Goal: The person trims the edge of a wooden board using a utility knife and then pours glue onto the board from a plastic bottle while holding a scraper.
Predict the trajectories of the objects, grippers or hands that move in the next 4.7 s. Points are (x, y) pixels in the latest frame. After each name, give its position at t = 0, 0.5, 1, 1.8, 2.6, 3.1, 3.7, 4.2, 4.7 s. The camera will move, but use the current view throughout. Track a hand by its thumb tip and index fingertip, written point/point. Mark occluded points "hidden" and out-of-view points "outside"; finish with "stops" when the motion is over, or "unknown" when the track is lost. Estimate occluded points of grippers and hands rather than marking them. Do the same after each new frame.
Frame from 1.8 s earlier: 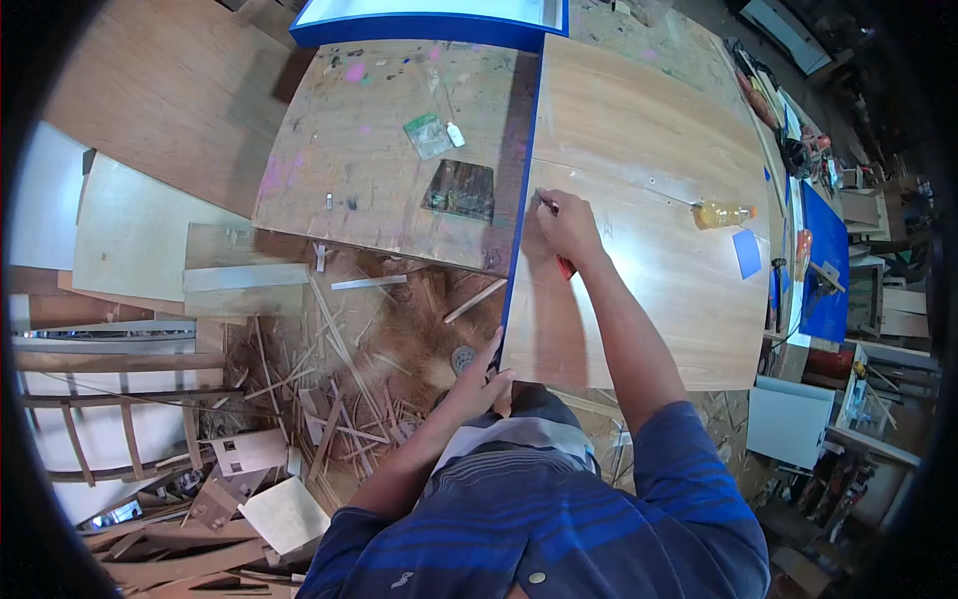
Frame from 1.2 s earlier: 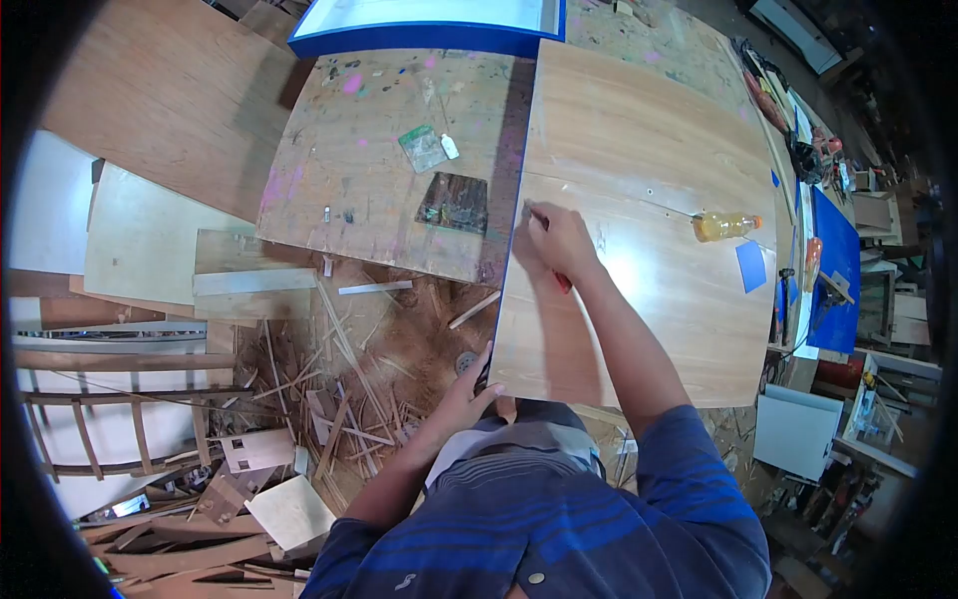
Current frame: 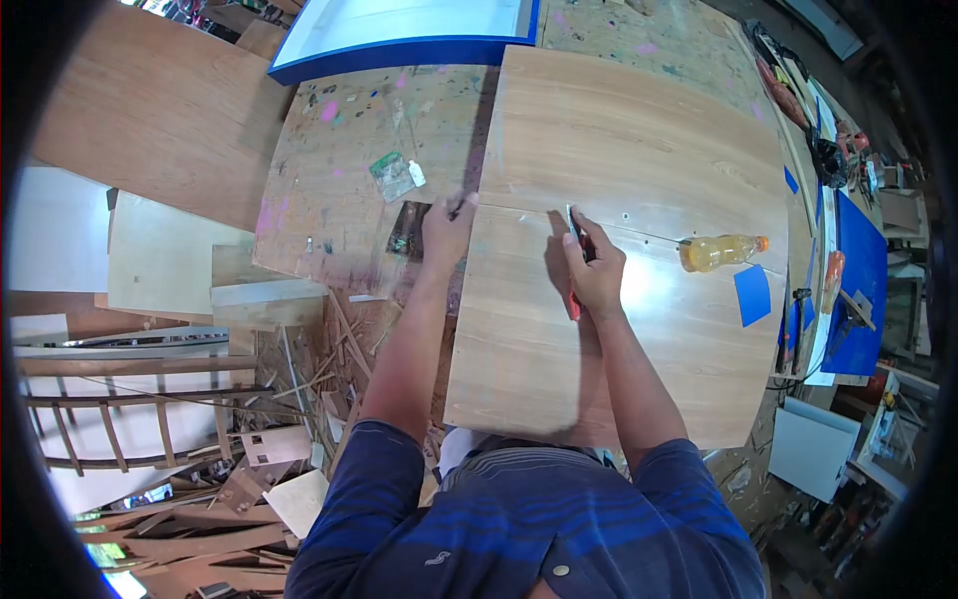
red utility knife: (575, 265) (573, 262) (571, 261) (567, 258) (567, 252) (570, 250) (515, 211) (509, 183) (505, 156)
left hand: (471, 197)/(462, 193) (486, 154)/(481, 167) (481, 135)/(465, 135) (506, 118)/(483, 86) (500, 99)/(479, 75) (499, 95)/(485, 85) (493, 211)/(476, 183) stops
right hand: (568, 237)/(576, 212) (562, 239)/(572, 213) (561, 241)/(572, 214) (557, 237)/(570, 215) (559, 232)/(573, 208) (562, 230)/(577, 207) (508, 187)/(513, 177) (495, 139)/(497, 138) (497, 123)/(497, 127)

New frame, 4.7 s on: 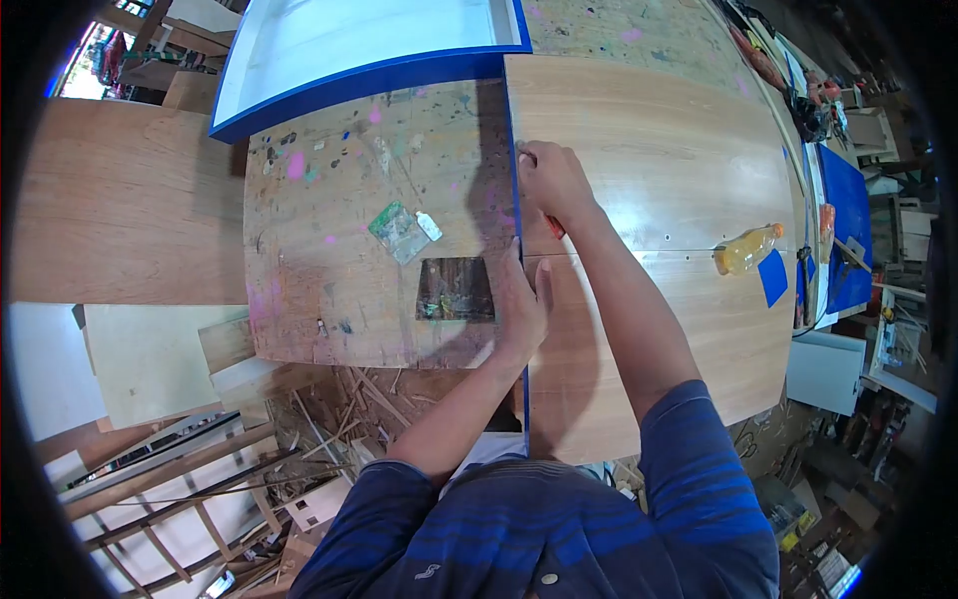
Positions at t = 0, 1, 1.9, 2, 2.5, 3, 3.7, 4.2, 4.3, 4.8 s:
red utility knife: (543, 201) (534, 162) (531, 129) (536, 146) (524, 111) (519, 100) (621, 209) stops
left hand: (545, 264)/(517, 240) (547, 262)/(517, 238) (547, 262)/(513, 239) (546, 258)/(512, 235) (547, 261)/(517, 239) (547, 262)/(517, 239) (563, 132)/(535, 80) (562, 110)/(524, 63) (565, 136)/(530, 84) (569, 275)/(538, 208)
right hand: (528, 163)/(525, 165) (519, 119)/(514, 120) (513, 92)/(510, 95) (513, 97)/(510, 95) (505, 75)/(505, 73) (500, 65)/(500, 60) (617, 184)/(632, 160) stops

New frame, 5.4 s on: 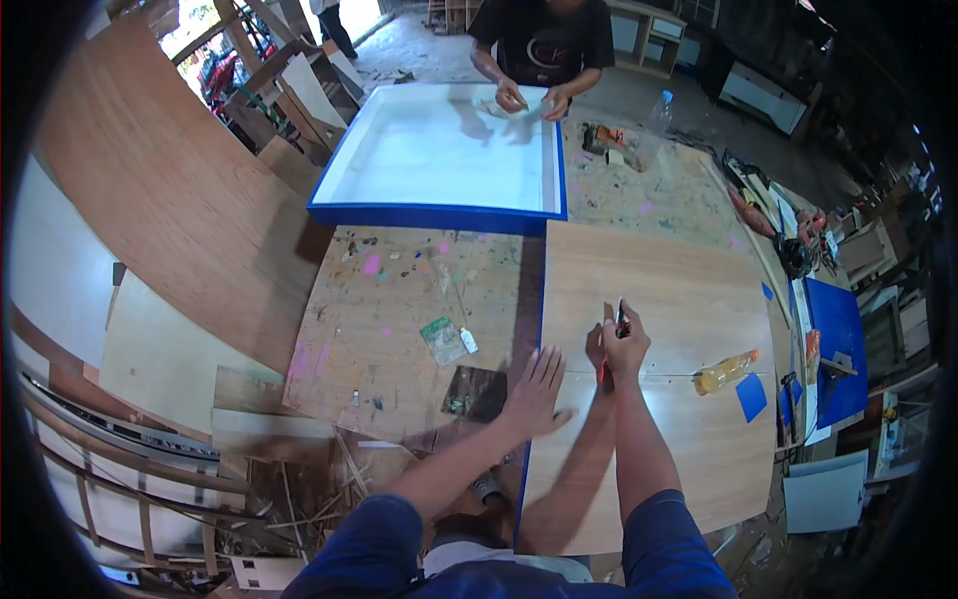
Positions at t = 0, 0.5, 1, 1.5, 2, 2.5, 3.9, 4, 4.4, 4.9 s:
red utility knife: (615, 340) (627, 428) (587, 537) (578, 540) (575, 535) (576, 538) (554, 528) (547, 538) (558, 507) (581, 519)
left hand: (575, 410)/(559, 356) (566, 565)/(565, 524) (571, 581)/(561, 552) (535, 579)/(516, 559) (539, 569)/(523, 547) (542, 565)/(526, 540) (513, 554)/(510, 543) (513, 552)/(511, 542) (513, 553)/(510, 543) (516, 549)/(509, 532)
right hand: (611, 320)/(624, 300) (618, 414)/(624, 389) (579, 527)/(573, 507) (571, 522)/(566, 507) (564, 524)/(557, 508) (564, 524)/(559, 510) (534, 521)/(529, 506) (535, 517)/(530, 505) (538, 493)/(533, 479) (568, 520)/(564, 508)

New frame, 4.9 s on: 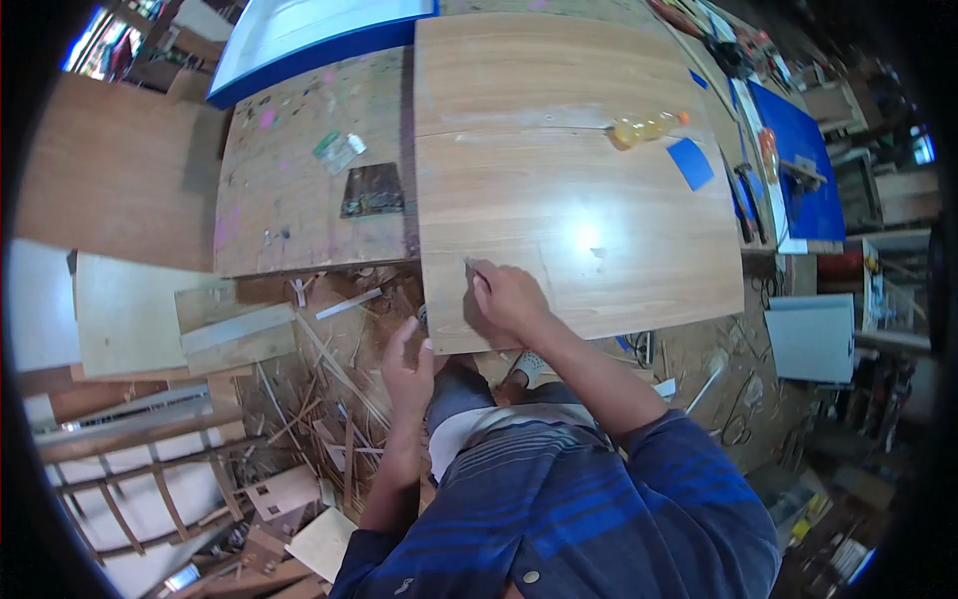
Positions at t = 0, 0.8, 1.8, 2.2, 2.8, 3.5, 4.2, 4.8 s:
red utility knife: (494, 295) (672, 381) (667, 375) (576, 353) (573, 346) (576, 337) (576, 334) (570, 328)
left hand: (425, 344)/(413, 323) (614, 409)/(632, 349) (514, 198)/(494, 154) (512, 195)/(500, 157) (500, 195)/(497, 161) stops
right hand: (475, 295)/(471, 284) (680, 357)/(689, 341) (661, 357)/(671, 337) (565, 347)/(563, 322) (563, 332)/(559, 316) (565, 324)/(562, 309) (557, 302)/(555, 284) (557, 315)/(554, 297)

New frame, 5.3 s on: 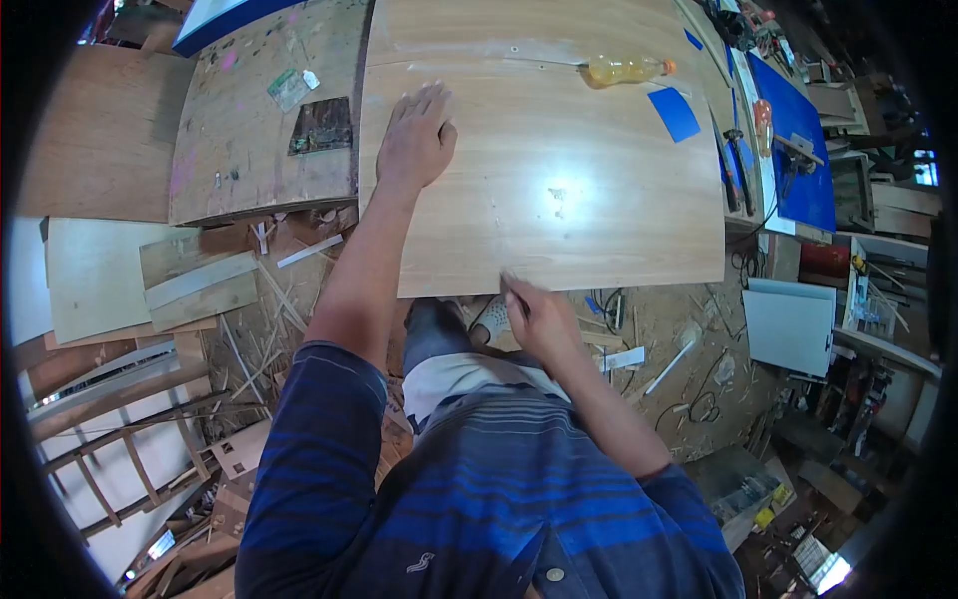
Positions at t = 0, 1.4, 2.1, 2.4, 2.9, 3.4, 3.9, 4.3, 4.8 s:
red utility knife: (524, 310) (520, 299) (560, 199) (677, 295) (745, 258) (713, 161) stops
blue square scraper: (674, 114) (674, 114) (674, 114) (674, 114) (674, 114) (674, 114) (674, 114) (684, 132) (728, 173)
left hand: (448, 122)/(446, 90) (420, 183)/(397, 139) (410, 185)/(380, 139) (488, 145)/(453, 93) (507, 144)/(461, 107) (565, 260)/(543, 218) (486, 364)/(477, 370) (620, 185)/(591, 189) (622, 191)/(607, 135)
right hand: (510, 297)/(508, 275) (511, 287)/(508, 269) (534, 159)/(539, 138) (682, 254)/(695, 236) (757, 239)/(768, 227) (726, 159)/(735, 135) (710, 119)/(721, 105) (692, 135)/(701, 128) (743, 177)/(737, 171)

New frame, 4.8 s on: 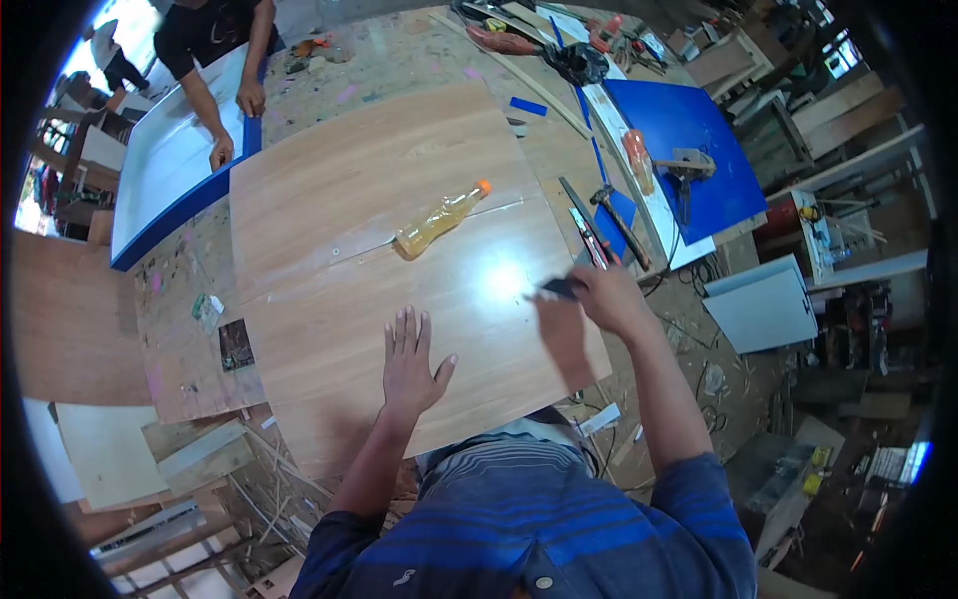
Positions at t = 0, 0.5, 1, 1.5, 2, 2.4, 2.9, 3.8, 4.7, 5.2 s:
plastic glue bottle with orange cap: (439, 220) (439, 220) (439, 220) (439, 220) (439, 220) (439, 220) (439, 220) (380, 133) (289, 268) (241, 301)
blue square scraper: (561, 288) (607, 439) (645, 393) (659, 322) (578, 298) (593, 299) (632, 296) (543, 270) (434, 204) (487, 171)
left hand: (453, 358)/(423, 313) (469, 360)/(466, 332) (554, 377)/(554, 328) (433, 440)/(392, 424) (512, 422)/(477, 405) (503, 440)/(490, 436) (447, 244)/(417, 215) (355, 97)/(354, 82) (220, 267)/(241, 239) (180, 314)/(193, 280)
right hand: (575, 287)/(569, 281) (623, 437)/(613, 439) (652, 402)/(653, 395) (668, 326)/(665, 320) (604, 304)/(592, 305) (618, 299)/(604, 295) (643, 298)/(638, 288) (553, 264)/(554, 269) (447, 191)/(448, 179) (495, 160)/(501, 153)

